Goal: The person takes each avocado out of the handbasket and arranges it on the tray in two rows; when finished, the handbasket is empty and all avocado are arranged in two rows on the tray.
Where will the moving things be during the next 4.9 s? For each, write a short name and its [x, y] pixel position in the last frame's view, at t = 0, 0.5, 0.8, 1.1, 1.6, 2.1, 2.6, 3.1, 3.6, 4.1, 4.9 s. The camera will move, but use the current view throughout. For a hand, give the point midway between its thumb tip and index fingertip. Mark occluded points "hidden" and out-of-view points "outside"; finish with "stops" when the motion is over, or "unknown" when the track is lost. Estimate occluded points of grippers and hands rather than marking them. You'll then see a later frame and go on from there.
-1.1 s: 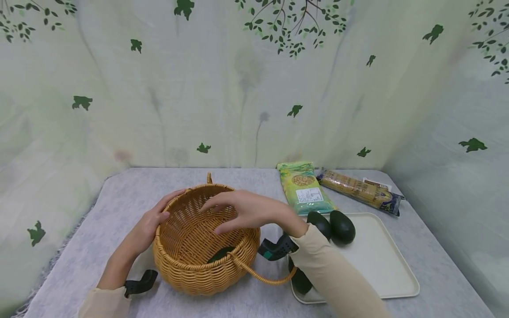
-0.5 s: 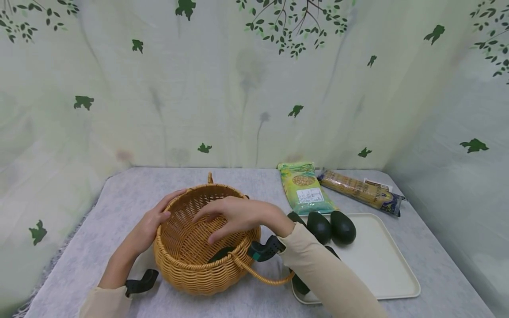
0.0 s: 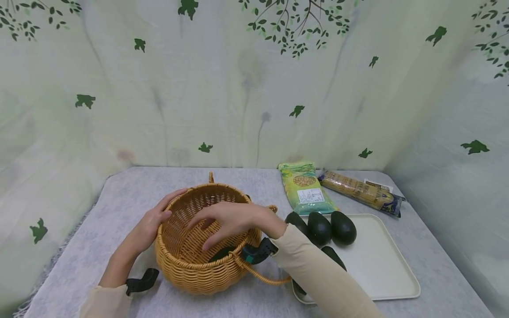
dark green avocado: [223, 254] [223, 254] [223, 254] [220, 258] [225, 248] [223, 245] [218, 246] [217, 246] [216, 246] [214, 245] [202, 233]
right hand: [188, 239] [193, 246] [195, 248] [199, 251] [198, 234] [202, 237] [202, 243] [200, 243] [201, 244] [198, 242] [191, 232]

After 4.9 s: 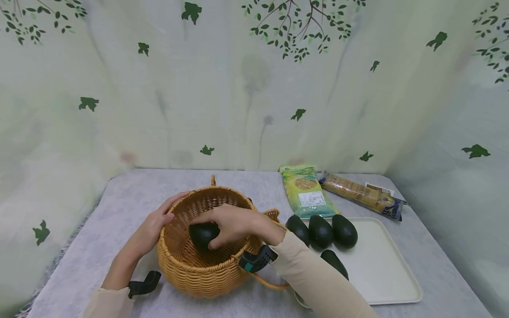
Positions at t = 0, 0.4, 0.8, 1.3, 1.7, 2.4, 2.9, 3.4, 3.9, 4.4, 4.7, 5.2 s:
dark green avocado: [204, 236] [202, 229] [209, 223] [224, 219] [241, 217] [263, 216] [289, 213] [327, 215] [347, 229] [358, 248] [360, 260] [360, 271]
right hand: [192, 234] [190, 227] [199, 220] [216, 217] [232, 215] [255, 213] [283, 210] [322, 212] [339, 225] [350, 243] [351, 254] [350, 264]

